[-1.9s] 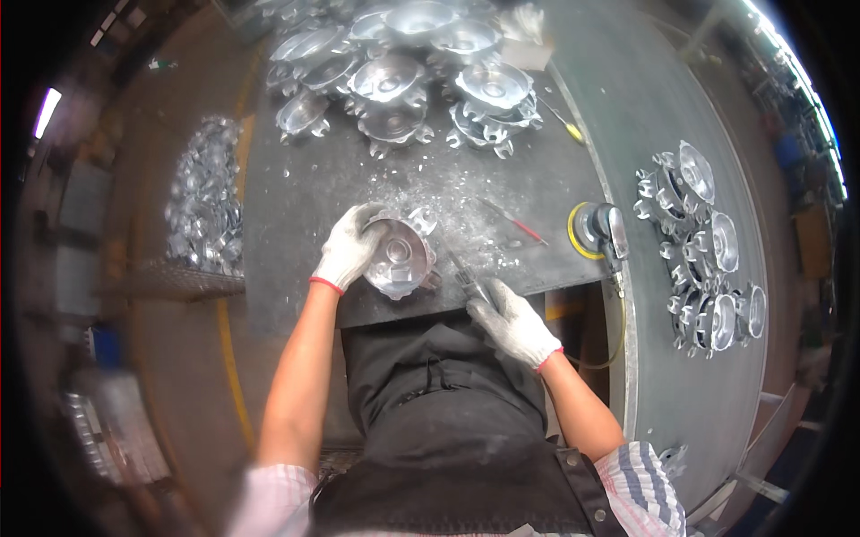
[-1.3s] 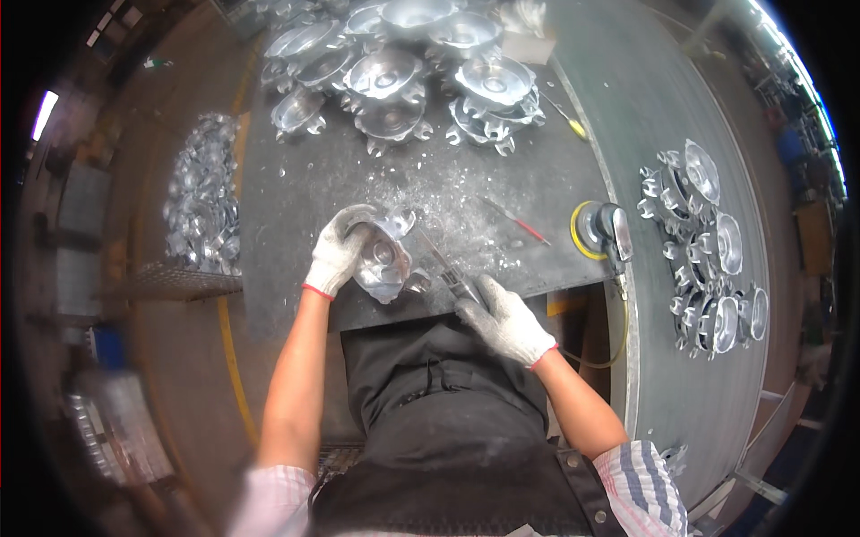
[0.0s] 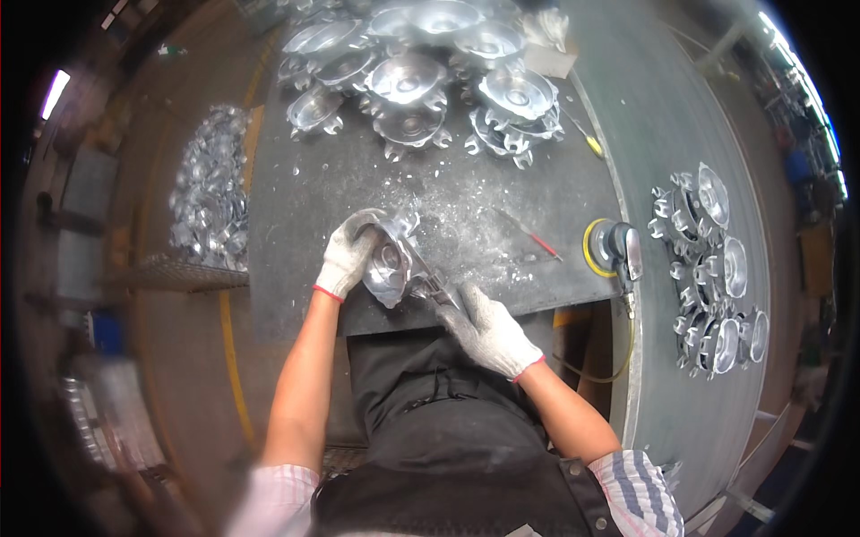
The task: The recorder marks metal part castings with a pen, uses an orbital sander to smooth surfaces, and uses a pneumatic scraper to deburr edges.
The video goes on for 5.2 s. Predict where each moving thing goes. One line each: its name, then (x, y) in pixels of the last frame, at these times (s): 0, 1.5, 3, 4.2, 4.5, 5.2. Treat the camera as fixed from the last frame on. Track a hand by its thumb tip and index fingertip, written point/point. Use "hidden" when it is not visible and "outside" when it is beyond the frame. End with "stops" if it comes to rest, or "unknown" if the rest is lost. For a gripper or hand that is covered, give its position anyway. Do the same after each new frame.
round silver metal casting: (390, 262) (426, 266) (423, 245) (419, 247) stops
pneumatic scraper: (447, 298) (515, 294) (491, 277) (474, 285) (478, 296) (479, 280)
left hand: (375, 228)/(381, 213) (413, 235)/(413, 221) (428, 249)/(416, 214) (399, 244)/(401, 215) (379, 236)/(387, 215) (380, 244)/(391, 219)
right hand: (443, 309)/(453, 291) (499, 305)/(511, 290) (486, 277)/(476, 283) (475, 283)/(463, 295) (498, 267)/(451, 289) (471, 293)/(485, 286)

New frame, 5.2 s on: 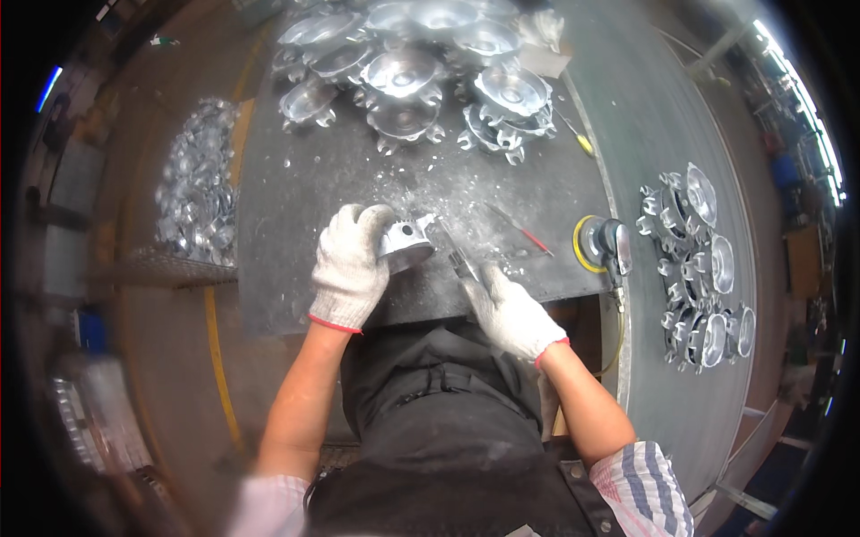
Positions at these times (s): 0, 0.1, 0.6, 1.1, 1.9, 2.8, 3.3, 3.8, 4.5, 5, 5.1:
round silver metal casting: (404, 244) (400, 245) (366, 254) (375, 266) (366, 260) (371, 258) (387, 264) (397, 265) (390, 263) (402, 260) (401, 260)
pneumatic scraper: (469, 274) (463, 281) (483, 266) (492, 287) (433, 304) (454, 278) (478, 304) (455, 300) (440, 305) (460, 299) (461, 300)
left hand: (369, 237)/(382, 212) (365, 236)/(378, 211) (337, 236)/(331, 215) (346, 241)/(346, 223) (337, 238)/(346, 224) (342, 238)/(349, 221) (369, 243)/(378, 227) (392, 238)/(401, 222) (393, 243)/(403, 222) (389, 254)/(418, 214) (390, 256)/(419, 209)
right hand: (462, 286)/(474, 280) (457, 282)/(459, 287) (496, 251)/(450, 253) (478, 317)/(485, 282) (424, 327)/(441, 298) (438, 301)/(455, 277) (466, 338)/(483, 291) (452, 327)/(467, 298) (443, 330)/(451, 297) (454, 324)/(466, 299) (458, 324)/(471, 301)

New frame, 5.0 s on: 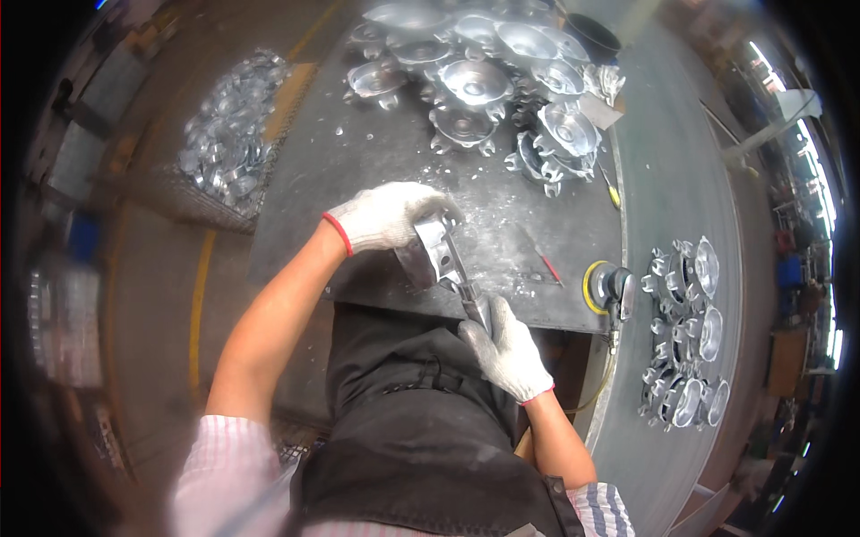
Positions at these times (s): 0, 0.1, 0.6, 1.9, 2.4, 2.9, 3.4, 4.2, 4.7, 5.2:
round silver metal casting: (429, 252) (428, 252) (438, 254) (441, 264) (447, 257) stops
pneumatic scraper: (473, 303) (473, 305) (496, 288) stops
right hand: (462, 325)/(477, 306) (466, 326)/(481, 308) (486, 303)/(503, 281) (488, 302)/(506, 288) stops

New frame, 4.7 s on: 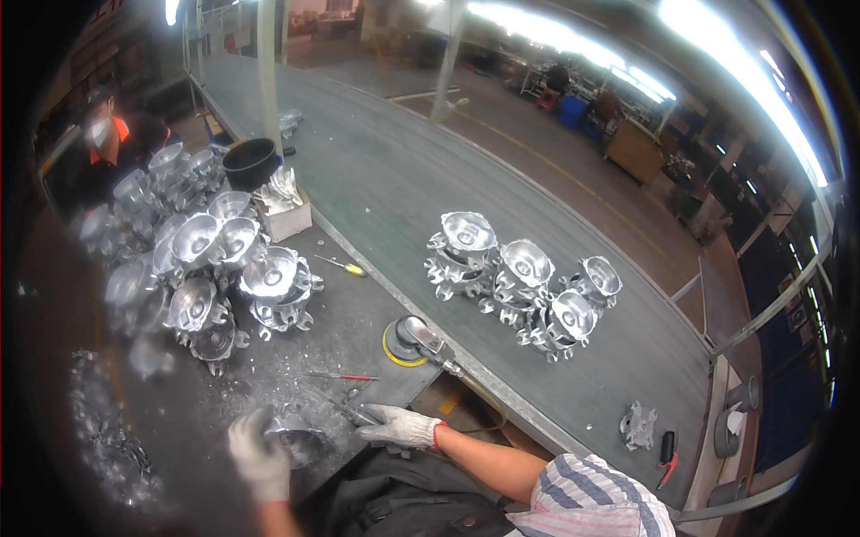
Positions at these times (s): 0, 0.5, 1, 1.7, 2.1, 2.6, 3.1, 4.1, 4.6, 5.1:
pneumatic scraper: (359, 415) (358, 416) (359, 415) (359, 415) (359, 416) (360, 414) (359, 414) (356, 416) (370, 426) (383, 423)
left hand: (266, 438)/(263, 417) (266, 438)/(263, 416) (266, 438)/(263, 417) (266, 438)/(263, 417) (266, 438)/(263, 416) (265, 438)/(260, 413) (261, 432)/(260, 411) (261, 427)/(252, 406) (273, 427)/(267, 404) (282, 433)/(282, 415)
right hand: (356, 435)/(362, 409) (357, 434)/(361, 411) (356, 436)/(362, 410) (356, 436)/(363, 411) (356, 435)/(363, 411) (354, 432)/(358, 414) (356, 433)/(362, 407) (355, 435)/(355, 414) (369, 455)/(373, 409) (374, 438)/(376, 416)

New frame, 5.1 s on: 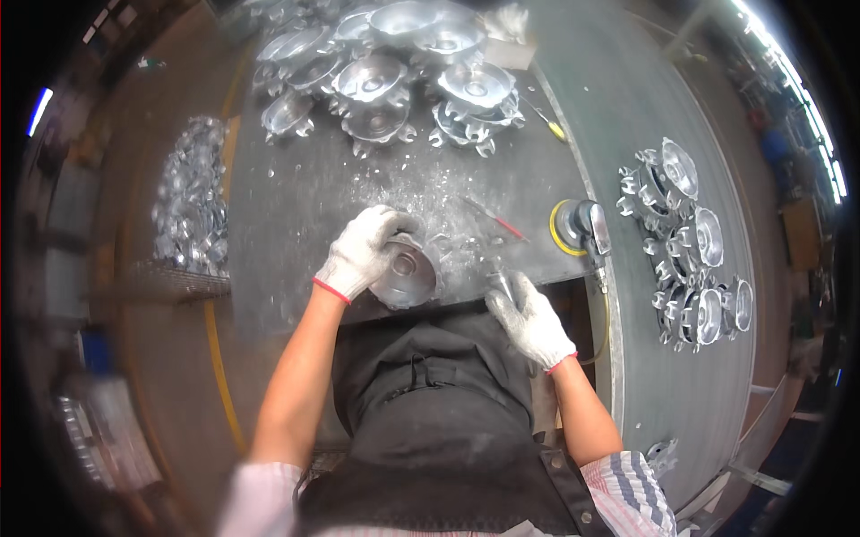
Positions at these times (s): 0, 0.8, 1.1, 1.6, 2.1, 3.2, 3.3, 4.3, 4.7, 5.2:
round silver metal casting: (404, 271) (404, 277) (406, 277) (403, 274) (411, 272) (409, 252) (417, 256) (409, 255) (396, 256) (398, 257)
pneumatic scraper: (504, 287) (459, 304) (460, 309) (448, 301) (468, 290) (480, 285) (471, 290) (455, 295) (455, 293) (457, 285)
left hand: (396, 243)/(409, 225) (391, 253)/(390, 236) (392, 253)/(390, 239) (390, 247)/(389, 233) (397, 247)/(395, 229) (398, 241)/(405, 216) (400, 247)/(409, 224) (387, 253)/(398, 227) (382, 252)/(382, 227) (393, 260)/(385, 227)
right hand: (489, 296)/(499, 277) (458, 317)/(463, 314) (461, 315)/(448, 327) (451, 302)/(438, 312) (464, 304)/(471, 294) (484, 293)/(481, 301) (474, 294)/(465, 303) (454, 295)/(444, 305) (466, 270)/(428, 289) (451, 303)/(461, 292)

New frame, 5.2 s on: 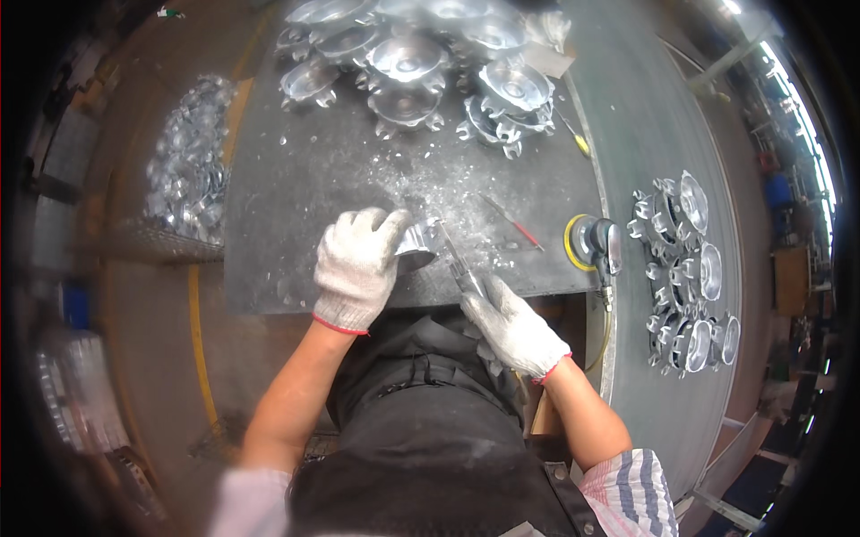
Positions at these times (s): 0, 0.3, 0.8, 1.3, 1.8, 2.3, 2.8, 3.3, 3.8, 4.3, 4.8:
round silver metal casting: (414, 247) (408, 246) (365, 255) (380, 246) (392, 256) (399, 257) (404, 256) (398, 253) (399, 249) (398, 245) (411, 264)
pneumatic scraper: (469, 283) (455, 298) (519, 264) (501, 295) (444, 305) (450, 304) (481, 278) (491, 307) (441, 312) (438, 324) (484, 309)
left hand: (407, 250)/(405, 215) (384, 244)/(397, 213) (351, 220)/(353, 210) (356, 225)/(357, 203) (369, 245)/(383, 216) (373, 250)/(395, 219) (377, 250)/(398, 217) (356, 247)/(367, 206) (361, 254)/(377, 217) (373, 242)/(351, 215) (388, 245)/(420, 219)
right hand: (464, 302)/(470, 291) (468, 269)/(432, 289) (498, 291)/(501, 260) (477, 324)/(503, 291) (444, 328)/(454, 307) (449, 325)/(457, 310) (469, 296)/(480, 285) (468, 333)/(493, 301) (439, 334)/(455, 310) (423, 367)/(441, 310) (472, 341)/(488, 300)

